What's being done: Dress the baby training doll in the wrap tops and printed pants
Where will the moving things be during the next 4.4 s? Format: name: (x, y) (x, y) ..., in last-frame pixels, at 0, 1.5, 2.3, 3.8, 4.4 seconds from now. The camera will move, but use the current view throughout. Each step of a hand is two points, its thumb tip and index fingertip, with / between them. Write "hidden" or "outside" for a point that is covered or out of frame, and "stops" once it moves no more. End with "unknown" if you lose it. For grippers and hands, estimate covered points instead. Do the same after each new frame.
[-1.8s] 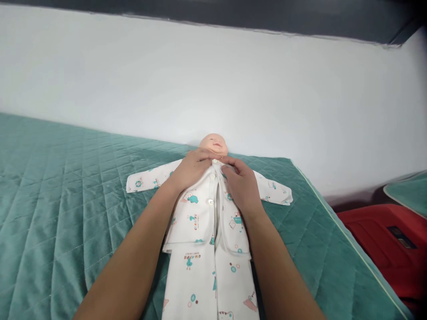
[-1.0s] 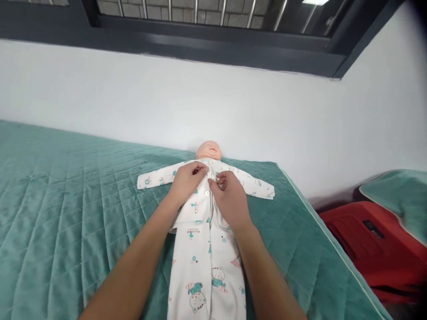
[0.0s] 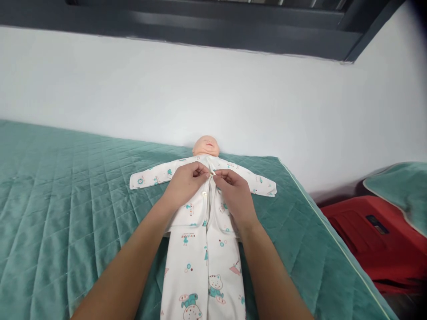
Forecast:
white printed baby wrap top: (206, 197) (202, 197) (206, 189) stops
left hand: (208, 174)/(210, 176) (203, 176)/(203, 174) (204, 198)/(205, 198) (208, 197)/(207, 198) (204, 201)/(206, 201)
right hand: (215, 176)/(213, 175) (210, 186)/(210, 176) (215, 197)/(220, 207) (214, 184)/(215, 193) (212, 185)/(214, 194)

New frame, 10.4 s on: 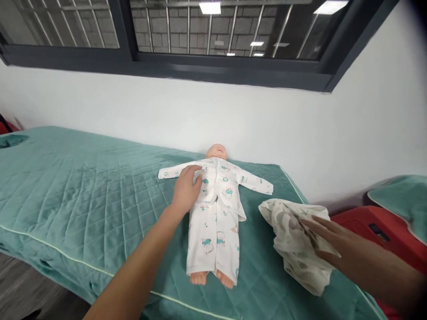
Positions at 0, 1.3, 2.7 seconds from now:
left hand: (200, 174)/(204, 167) (216, 162)/(221, 158) (216, 167)/(221, 169)
right hand: (309, 217)/(307, 213) (222, 165)/(219, 158) (224, 176)/(221, 171)

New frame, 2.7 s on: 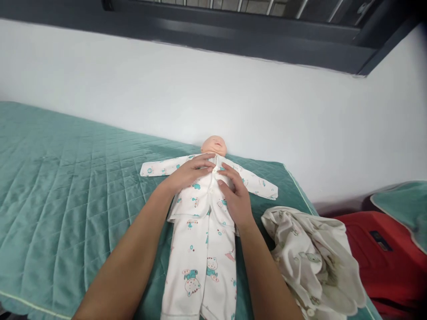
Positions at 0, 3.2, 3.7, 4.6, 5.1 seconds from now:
left hand: (213, 168)/(219, 171) (212, 191)/(215, 190) stops

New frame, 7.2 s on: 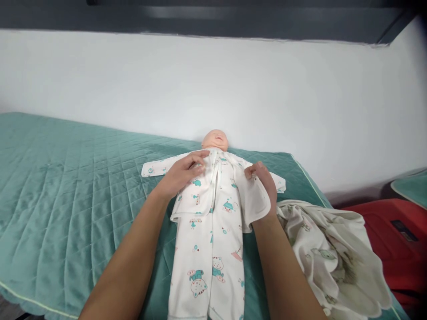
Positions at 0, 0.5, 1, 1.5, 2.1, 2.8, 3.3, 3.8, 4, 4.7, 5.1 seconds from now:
white printed baby wrap top: (208, 187) (206, 192) (244, 180) (239, 171) (238, 170) (244, 179) (179, 186) (178, 188) (178, 189) (186, 184) (182, 187)
baby doll in printed romper: (211, 220) (211, 220) (211, 220) (211, 220) (211, 220) (211, 220) (211, 220) (216, 214) (217, 214) (221, 214) (223, 216)
left hand: (209, 171)/(208, 170) (215, 190)/(214, 187) (184, 149)/(185, 153) (186, 157)/(184, 160) (187, 161)/(188, 153) (170, 158)/(175, 154) (175, 162)/(178, 153) (174, 158)/(175, 154) (173, 159)/(176, 154) (165, 167)/(172, 157) (174, 164)/(173, 153)
right hand: (252, 164)/(253, 175) (232, 171)/(239, 168) (251, 167)/(254, 169) (242, 174)/(244, 168) (242, 173)/(240, 160) (249, 162)/(242, 161) (233, 154)/(225, 146) (180, 164)/(178, 158) (180, 166)/(179, 159) (194, 155)/(189, 151) (185, 163)/(183, 155)

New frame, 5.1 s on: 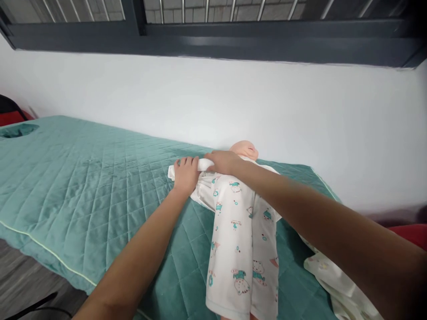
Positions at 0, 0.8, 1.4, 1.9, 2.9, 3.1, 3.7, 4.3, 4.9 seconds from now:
white printed baby wrap top: (204, 191) (274, 205) (277, 206) (272, 202) (266, 202) (264, 201) (267, 202) stops
baby doll in printed romper: (244, 222) (236, 221) (236, 222) (227, 219) (219, 216) (219, 214) (216, 214) (221, 217) (226, 214)
left hand: (198, 169)/(198, 158) (194, 170)/(195, 161) (265, 172)/(262, 172) (268, 179)/(267, 173) (258, 175)/(260, 170) (255, 172)/(259, 167) (252, 168)/(256, 164) (262, 178)/(260, 170) (215, 175)/(211, 168)
right hand: (209, 168)/(207, 161) (269, 182)/(266, 169) (278, 176)/(275, 173) (284, 178)/(282, 180) (286, 180)/(282, 182) (286, 181)/(282, 179) unknown

